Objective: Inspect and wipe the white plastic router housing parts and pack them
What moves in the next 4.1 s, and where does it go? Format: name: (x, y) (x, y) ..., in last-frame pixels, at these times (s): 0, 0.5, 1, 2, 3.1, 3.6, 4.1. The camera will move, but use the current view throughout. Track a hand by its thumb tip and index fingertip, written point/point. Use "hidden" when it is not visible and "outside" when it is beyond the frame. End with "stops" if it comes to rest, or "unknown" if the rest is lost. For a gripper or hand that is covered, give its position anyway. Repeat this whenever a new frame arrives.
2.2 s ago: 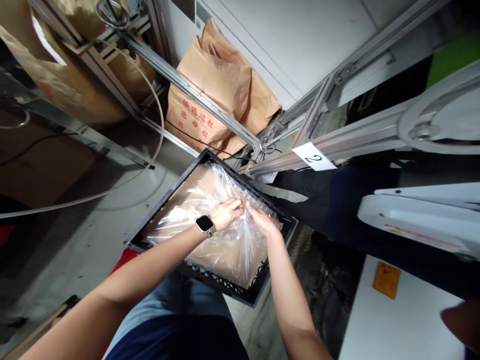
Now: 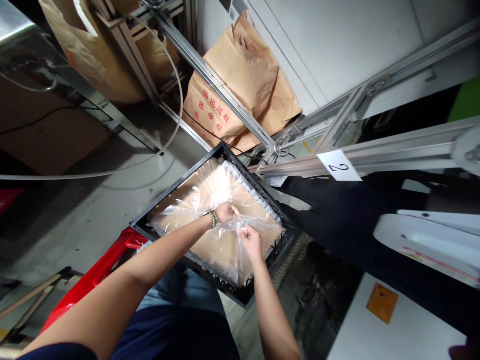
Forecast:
clear plastic liner bag: (223, 220) (223, 223) (224, 222) (222, 222) (213, 221) (195, 209) (182, 203)
left hand: (244, 220)/(243, 217) (244, 220)/(243, 217) (242, 216)/(242, 211) (244, 219)/(244, 212) (236, 218)/(237, 213) (185, 189)/(190, 186) (206, 165)/(205, 165)
right hand: (241, 228)/(241, 230) (239, 212)/(239, 212) (240, 212)/(241, 212) (245, 212)/(242, 213) (240, 211)/(242, 213) (215, 194)/(226, 194) (193, 169)/(202, 170)

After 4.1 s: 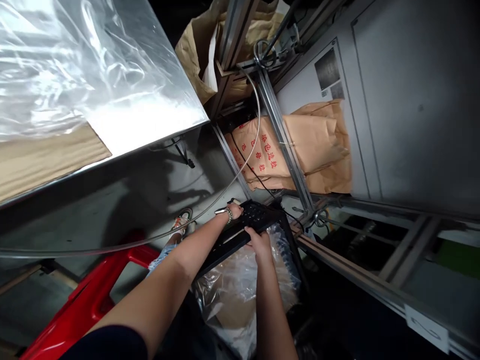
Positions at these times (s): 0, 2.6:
left hand: (249, 212)/(246, 210) (228, 260)/(221, 240)

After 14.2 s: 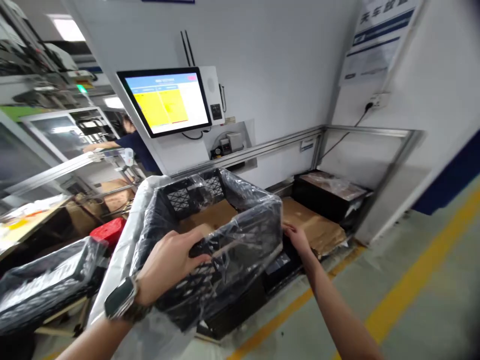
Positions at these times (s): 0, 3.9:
empty black crate with plastic lining: (206, 240) (119, 194)
left hand: (208, 255)/(200, 252) (100, 209)/(105, 205)
right hand: (282, 222)/(281, 223) (133, 178)/(136, 177)

